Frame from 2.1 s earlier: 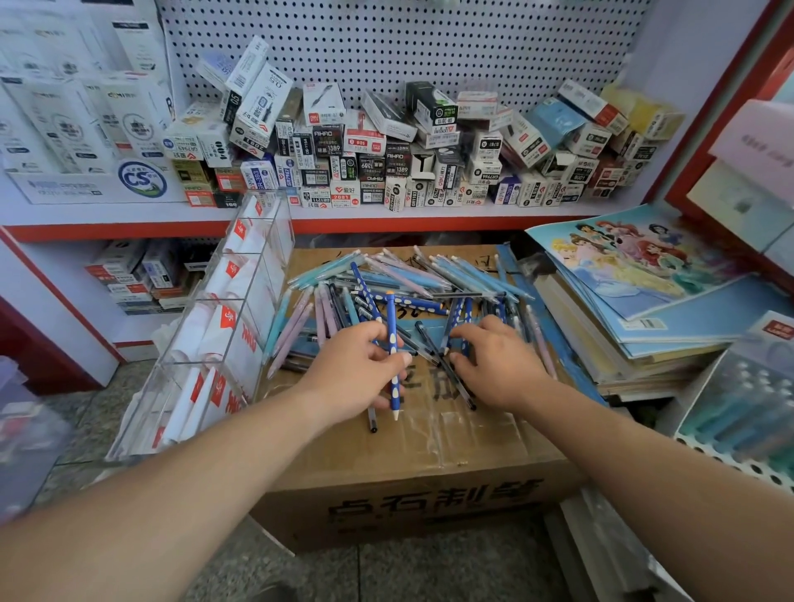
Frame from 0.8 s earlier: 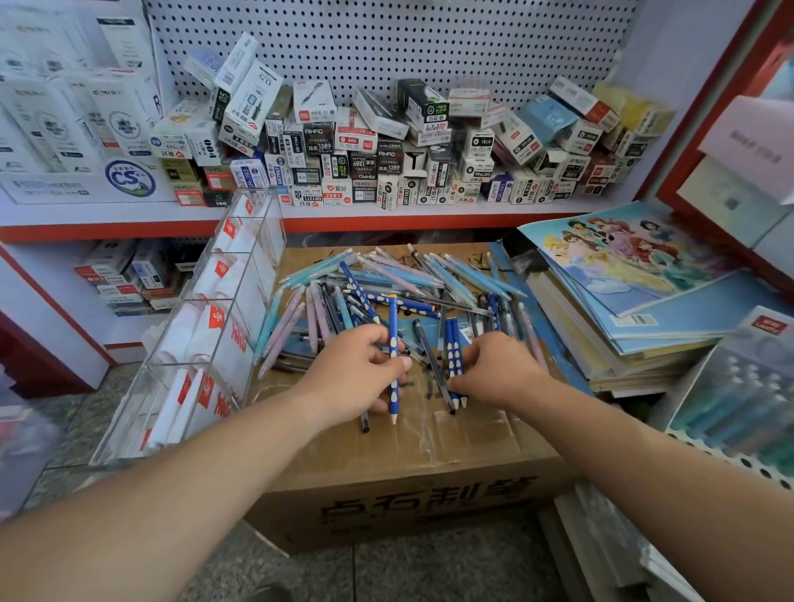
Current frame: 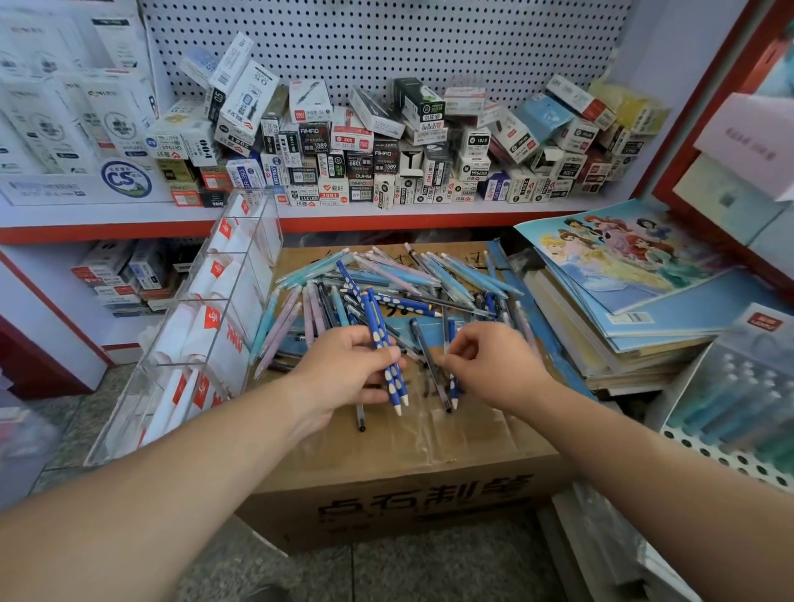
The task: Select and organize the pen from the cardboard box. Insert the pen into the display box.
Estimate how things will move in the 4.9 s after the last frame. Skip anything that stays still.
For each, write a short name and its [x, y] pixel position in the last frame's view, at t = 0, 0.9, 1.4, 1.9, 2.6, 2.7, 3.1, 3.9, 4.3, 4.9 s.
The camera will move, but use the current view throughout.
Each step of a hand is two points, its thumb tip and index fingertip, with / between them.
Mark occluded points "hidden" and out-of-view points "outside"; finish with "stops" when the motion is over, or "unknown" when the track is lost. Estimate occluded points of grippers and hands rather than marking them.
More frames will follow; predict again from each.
dark blue spotted pencil: [381, 354] [411, 361] [416, 362] [410, 367] [407, 364] [410, 364] [416, 358] [366, 363] [339, 353] [346, 351]
dark blue spotted pencil: [388, 348] [417, 356] [423, 356] [417, 363] [415, 358] [417, 358] [422, 352] [371, 358] [346, 347] [353, 344]
dark blue spotted pencil: [452, 360] [423, 354] [430, 352] [425, 360] [422, 356] [425, 356] [430, 348] [376, 354] [353, 343] [359, 340]
dark blue spotted pencil: [491, 308] [491, 308] [491, 308] [491, 326] [473, 333] [473, 333] [441, 338] [375, 358] [356, 341] [361, 338]
left hand: [398, 351]/[401, 348] [428, 361]/[434, 354] [437, 365]/[435, 349] [431, 376]/[431, 357] [429, 371]/[429, 355] [430, 372]/[430, 355] [438, 358]/[439, 345] [390, 372]/[386, 361] [364, 353]/[361, 338] [373, 351]/[368, 336]
right hand: [438, 355]/[449, 363] [426, 372]/[431, 369] [495, 339]/[494, 338] [482, 346]/[501, 355] [491, 344]/[492, 350] [490, 341]/[493, 339] [459, 351]/[460, 344] [381, 401]/[396, 391] [386, 309]/[390, 315] [368, 301]/[378, 296]

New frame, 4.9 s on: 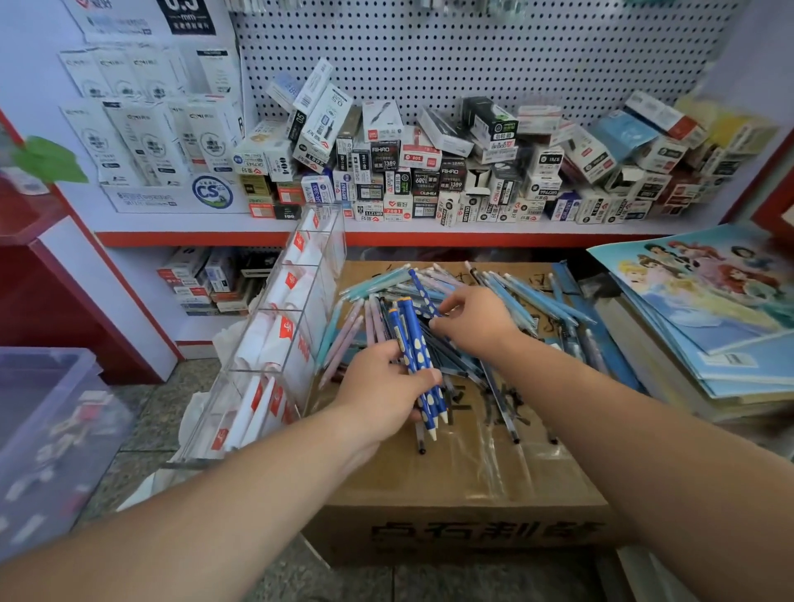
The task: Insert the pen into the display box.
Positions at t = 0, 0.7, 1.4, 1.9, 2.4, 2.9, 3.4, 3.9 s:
dark blue spotted pencil: [411, 370] [687, 445] outside outside outside outside outside outside
dark blue spotted pencil: [418, 364] [701, 440] outside outside outside outside outside outside
dark blue spotted pencil: [424, 360] [721, 441] outside outside outside outside outside outside
dark blue spotted pencil: [428, 359] [741, 449] hidden hidden hidden hidden outside outside
dark blue spotted pencil: [424, 295] outside outside outside outside outside outside outside
left hand: [438, 373]/[433, 357] [735, 465]/[717, 440] outside outside outside outside outside outside
right hand: [431, 319]/[441, 315] outside outside outside outside outside outside outside

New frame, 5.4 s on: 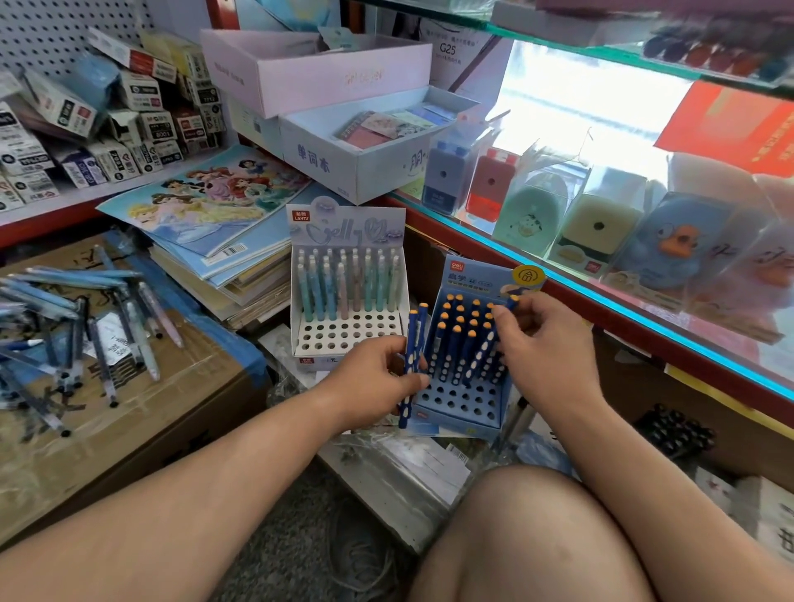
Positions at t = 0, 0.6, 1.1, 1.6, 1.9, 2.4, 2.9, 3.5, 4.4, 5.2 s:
dark blue spotted pencil: [409, 366] [403, 363] [404, 365] [429, 373] [414, 357] [415, 357] [421, 358] [444, 359] [518, 357] [508, 368]
dark blue spotted pencil: [417, 355] [410, 352] [413, 359] [439, 368] [497, 342] [507, 351] [494, 367] stops
dark blue spotted pencil: [491, 339] [485, 351] [480, 361] stops
left hand: [427, 374]/[428, 365] [417, 372]/[419, 362] [421, 380]/[424, 359] [440, 396]/[452, 378] [427, 374]/[434, 342] [427, 377]/[421, 358] [430, 369]/[423, 339] [449, 376]/[450, 355] [441, 401]/[428, 360] [433, 402]/[428, 366]
right hand: [496, 303]/[496, 314] [482, 331]/[490, 334] [476, 349]/[486, 358] [444, 347]/[435, 343] [498, 321]/[497, 326] [513, 332]/[509, 333] [497, 354]/[502, 360] [460, 337]/[466, 334] [530, 336]/[525, 332] [512, 356]/[513, 356]

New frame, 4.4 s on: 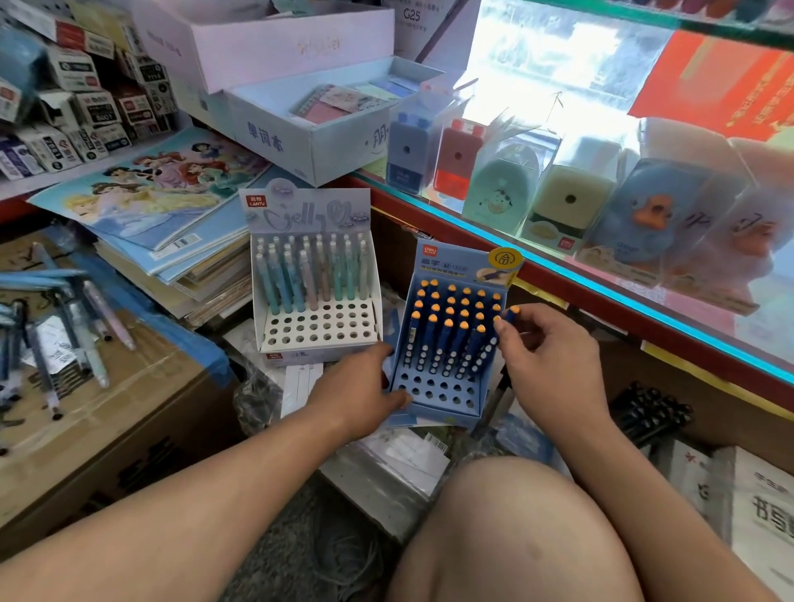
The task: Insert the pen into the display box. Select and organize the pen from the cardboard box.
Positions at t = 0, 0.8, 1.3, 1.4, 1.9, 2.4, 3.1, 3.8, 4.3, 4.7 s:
left hand: [415, 391]/[402, 349] [409, 392]/[403, 354] [363, 356]/[354, 317] [317, 348]/[307, 308] outside outside outside outside outside outside
right hand: [503, 319]/[498, 315] [487, 341]/[488, 340] [405, 364]/[408, 352] [352, 389]/[349, 356] [77, 434]/[66, 377] outside outside outside outside outside

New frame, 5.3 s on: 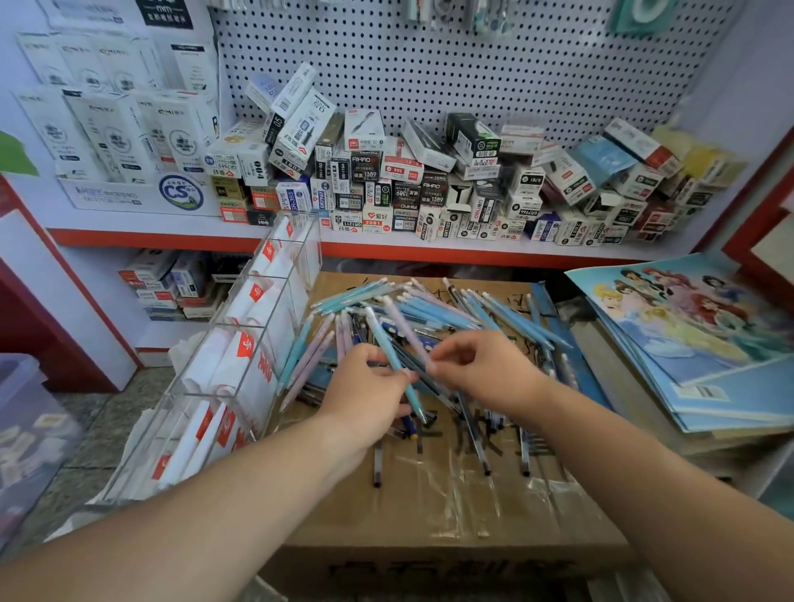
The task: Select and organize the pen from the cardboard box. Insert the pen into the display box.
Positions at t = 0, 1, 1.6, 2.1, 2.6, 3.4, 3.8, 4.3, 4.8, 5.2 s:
pastel teal pen: [395, 364] [403, 374] [397, 361] [392, 367] [399, 376] [450, 370] [588, 433] [644, 474] [639, 481] [640, 484]
pastel pink pen: [413, 341] [415, 377] [412, 365] [409, 370] [414, 372] [485, 390] [711, 509] outside outside outside
pastel blue pen: [439, 313] [435, 309] [418, 348] [416, 358] [421, 368] [493, 384] [712, 500] outside outside outside
pastel pink pen: [434, 302] [434, 302] [434, 302] [434, 302] [434, 300] [549, 382] outside outside outside outside
left hand: [408, 370]/[400, 358] [425, 383]/[420, 373] [421, 367]/[425, 357] [428, 373]/[424, 364] [431, 377]/[425, 369] [501, 394]/[495, 384] [716, 517]/[699, 498] outside outside/[791, 555] outside
right hand: [425, 366]/[427, 365] [461, 324]/[460, 314] [438, 392]/[443, 390] [428, 391]/[435, 400] [454, 313]/[456, 315] [548, 423]/[538, 397] outside outside outside outside

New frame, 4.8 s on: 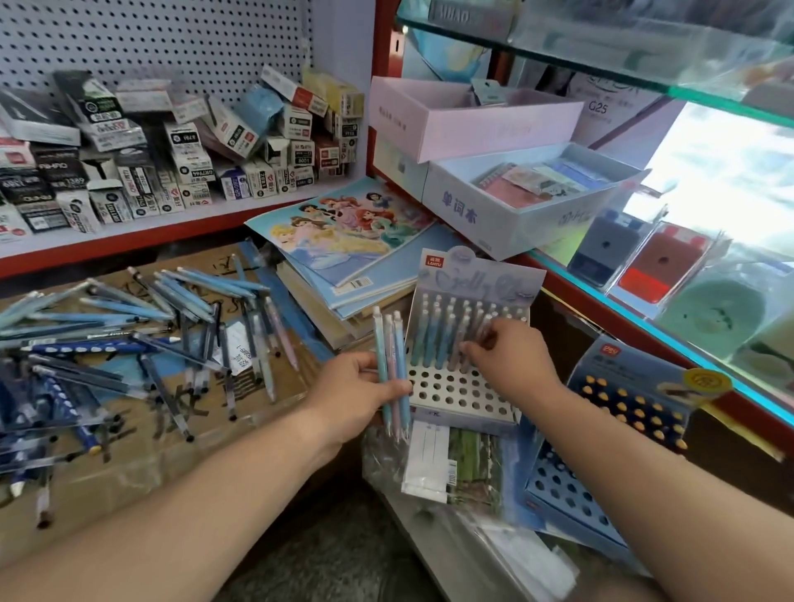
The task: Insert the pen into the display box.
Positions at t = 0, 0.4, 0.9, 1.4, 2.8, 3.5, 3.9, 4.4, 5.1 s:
pastel teal pen: [383, 369] [385, 370] [394, 374] [398, 374] [410, 374] [426, 369] [416, 370] [418, 369] [437, 361]
pastel pink pen: [393, 375] [395, 378] [404, 380] [408, 381] [420, 383] [456, 368] [505, 338] [501, 345] [500, 347]
pastel blue pen: [402, 371] [405, 374] [413, 377] [418, 379] [487, 344] stops
left hand: [409, 390]/[405, 371] [411, 394]/[407, 376] [420, 397]/[415, 379] [423, 398]/[420, 379] [433, 404]/[429, 384] [447, 402]/[445, 381] [433, 400]/[432, 374] [438, 398]/[431, 371] [442, 396]/[435, 374]
right hand: [464, 340]/[475, 346] [475, 323]/[476, 335] [477, 314]/[471, 306] [480, 310]/[483, 303] [490, 327]/[494, 320] [461, 332]/[461, 337] [507, 309]/[510, 311] [502, 320]/[503, 321] [500, 320]/[511, 305]

